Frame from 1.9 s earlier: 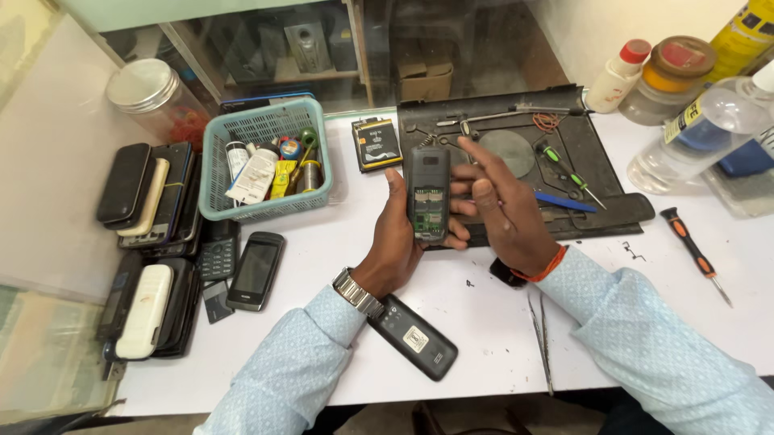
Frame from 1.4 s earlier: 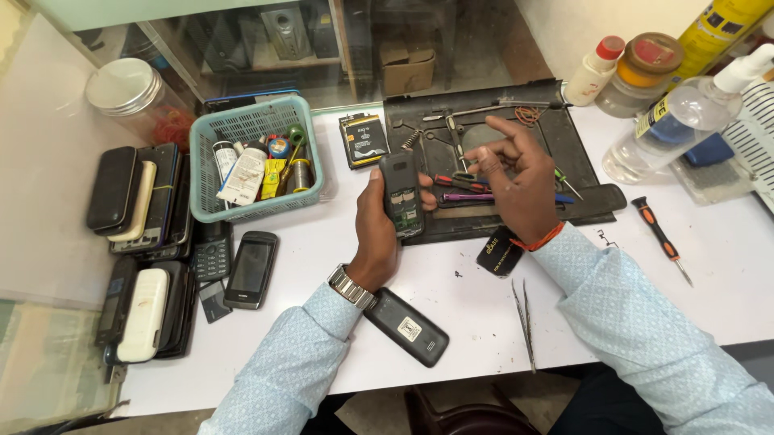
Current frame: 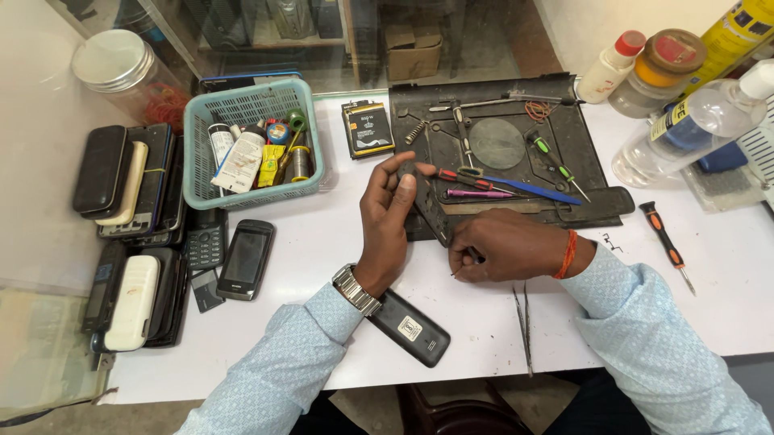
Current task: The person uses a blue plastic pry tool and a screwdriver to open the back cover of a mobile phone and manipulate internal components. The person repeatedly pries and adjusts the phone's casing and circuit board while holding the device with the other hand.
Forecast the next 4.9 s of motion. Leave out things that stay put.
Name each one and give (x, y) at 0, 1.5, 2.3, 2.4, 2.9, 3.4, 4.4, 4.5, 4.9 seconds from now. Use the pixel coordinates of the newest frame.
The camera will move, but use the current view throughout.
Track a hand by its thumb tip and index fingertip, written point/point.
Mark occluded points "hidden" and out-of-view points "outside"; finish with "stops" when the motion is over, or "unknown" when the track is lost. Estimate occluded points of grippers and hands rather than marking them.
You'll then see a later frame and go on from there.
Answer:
black phone with exposed circuit board: (426, 205) (411, 203) (410, 177) (419, 186) (427, 191) (419, 184) stops
blue toothbrush: (522, 187) (522, 187) (505, 182) (504, 183) (518, 146) (481, 214) (483, 202) (484, 190) (484, 190)
left hand: (408, 176)/(415, 154) (377, 160)/(420, 147) (382, 131)/(429, 128) (393, 137)/(440, 140) (401, 139)/(448, 144) (383, 138)/(435, 135) (383, 132)/(435, 125) stops
right hand: (465, 276)/(463, 271) (511, 142)/(512, 128) (494, 186)/(489, 171) (501, 187)/(493, 172) (530, 131)/(521, 115) (475, 194)/(452, 191) (465, 201)/(454, 205) (476, 179)/(463, 177) (475, 182)/(460, 181)

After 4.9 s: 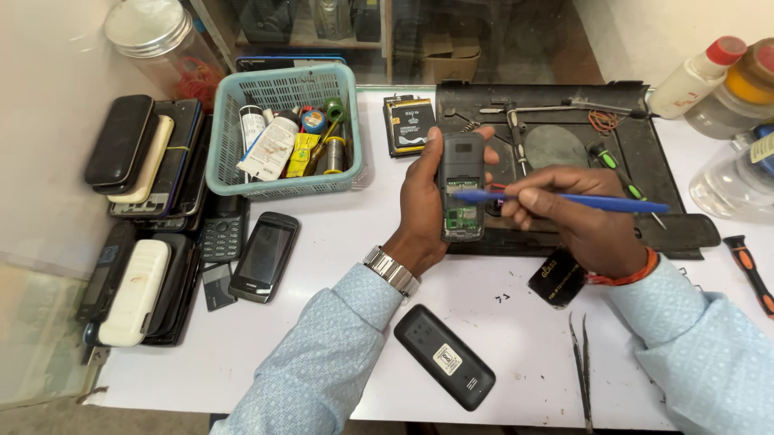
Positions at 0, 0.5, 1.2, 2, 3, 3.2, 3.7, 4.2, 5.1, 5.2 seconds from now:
black phone with exposed circuit board: (463, 187) (456, 186) (463, 188) (459, 187) (457, 195) (457, 196) (457, 197) (452, 196) (472, 206) (472, 206)
blue toothbrush: (560, 201) (551, 216) (583, 203) (618, 162) (575, 172) stops
left hand: (432, 132)/(486, 131) (427, 129)/(483, 131) (434, 133)/(488, 133) (429, 135)/(479, 129) (427, 140)/(471, 143) (428, 141)/(474, 145) (426, 139)/(472, 143) (414, 136)/(471, 139) (441, 146)/(500, 151) (440, 147)/(499, 152)
right hand: (531, 193)/(512, 191) (515, 216)/(500, 218) (538, 203)/(521, 206) (577, 157)/(560, 158) (525, 218)/(520, 200) (507, 282)/(496, 268) (503, 302)/(489, 294) (505, 306)/(504, 297) (511, 219)/(511, 218) (507, 217)/(509, 216)

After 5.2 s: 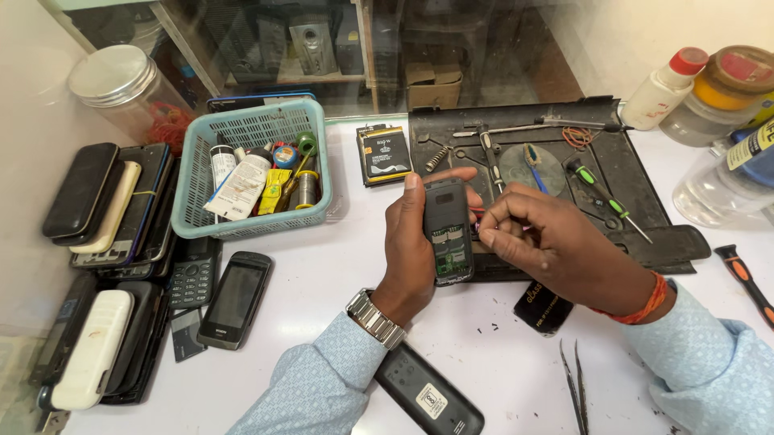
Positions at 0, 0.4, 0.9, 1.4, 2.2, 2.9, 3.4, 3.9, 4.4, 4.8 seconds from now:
green and black screwdriver: (607, 198) (607, 198) (607, 198) (607, 198) (607, 198) (591, 184) (610, 112) (550, 174) (627, 142) (646, 229)
left hand: (409, 174)/(472, 175) (405, 173)/(468, 171) (425, 179)/(483, 181) (434, 183)/(490, 182) (416, 171)/(476, 176) (409, 171)/(468, 173) (412, 169)/(470, 172) (413, 169)/(470, 172) (409, 170)/(467, 171) (406, 170)/(462, 173)
right hand: (487, 240)/(490, 239) (484, 243)/(485, 238) (486, 246)/(490, 240) (491, 245)/(490, 242) (482, 225)/(484, 239) (589, 196)/(614, 191) (603, 133)/(613, 131) (563, 160)/(544, 155) (620, 140)/(628, 137) (655, 218)/(659, 190)

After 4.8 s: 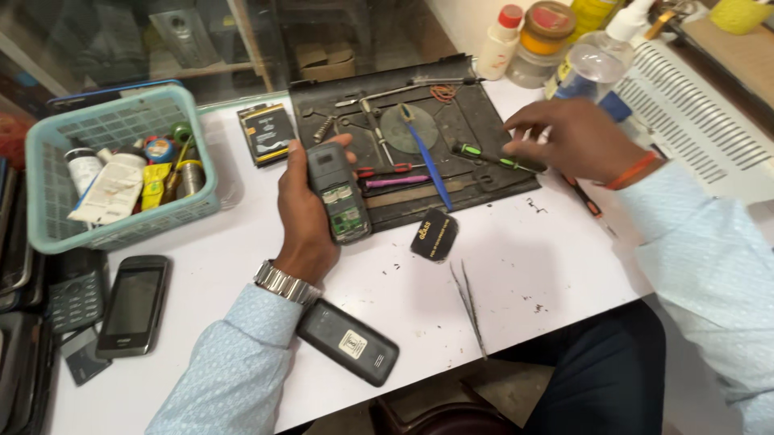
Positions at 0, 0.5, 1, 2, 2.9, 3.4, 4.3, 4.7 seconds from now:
black phone with exposed circuit board: (339, 192) (339, 193) (347, 194) (353, 197) stops
orange and black screwdriver: (584, 198) (583, 191) (422, 159) (414, 159) (415, 157) (403, 177) (414, 183) (408, 176)
left hand: (292, 143)/(347, 138) (291, 143)/(348, 139) (302, 142)/(359, 140) (310, 143)/(367, 146) (311, 143)/(368, 146) stops
right hand: (510, 151)/(510, 128) (580, 197)/(593, 197) (419, 155)/(422, 153) (413, 164)/(416, 160) (413, 162)/(414, 158) (396, 186)/(399, 157) (391, 195)/(407, 172) (394, 187)/(408, 176)

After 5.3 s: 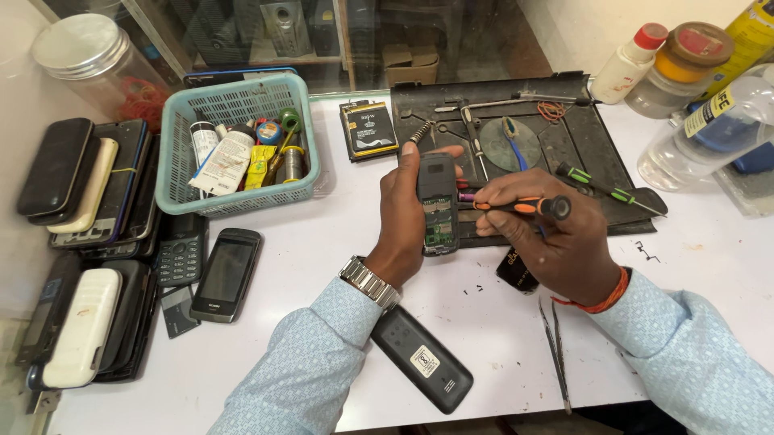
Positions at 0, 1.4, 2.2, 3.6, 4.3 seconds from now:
orange and black screwdriver: (510, 207) (520, 205) (527, 209) (537, 196) (536, 210)
right hand: (492, 218)/(496, 203) (489, 218)/(486, 207) (480, 217)/(484, 203) (505, 207)/(506, 194) (527, 212)/(509, 214)

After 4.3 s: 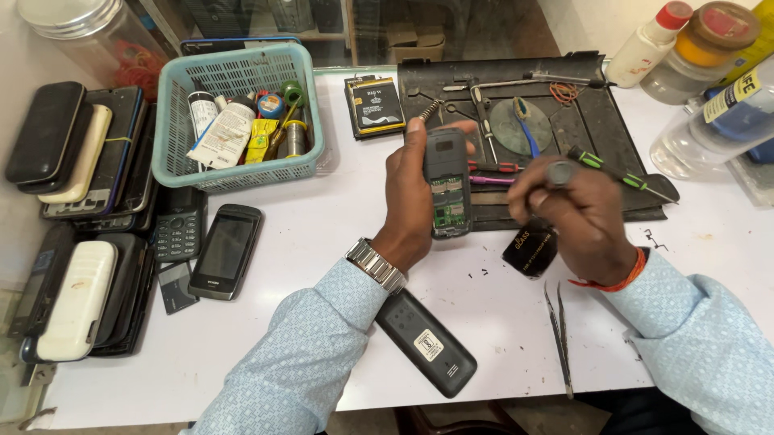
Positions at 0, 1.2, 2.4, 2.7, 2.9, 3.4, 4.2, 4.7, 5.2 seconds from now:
black phone with exposed circuit board: (447, 184) (443, 177) (460, 177) (463, 176) (464, 176) (463, 175) (458, 182) stops
orange and black screwdriver: (547, 193) (496, 255) (510, 246) (503, 254) (503, 252) (509, 218) (515, 211) stops
left hand: (414, 122)/(472, 131) (405, 118)/(463, 118) (409, 129)/(468, 123) (416, 129)/(474, 122) (421, 129)/(478, 119) (425, 130)/(483, 124) (409, 130)/(472, 131) (403, 135)/(466, 137) (403, 133)/(465, 135)
right hand: (536, 196)/(518, 198) (485, 270)/(469, 263) (487, 234)/(483, 226) (492, 238)/(481, 226) (496, 241)/(485, 226) (478, 235)/(488, 223) (465, 236)/(477, 232) (473, 231)/(475, 226) (471, 232)/(475, 229)

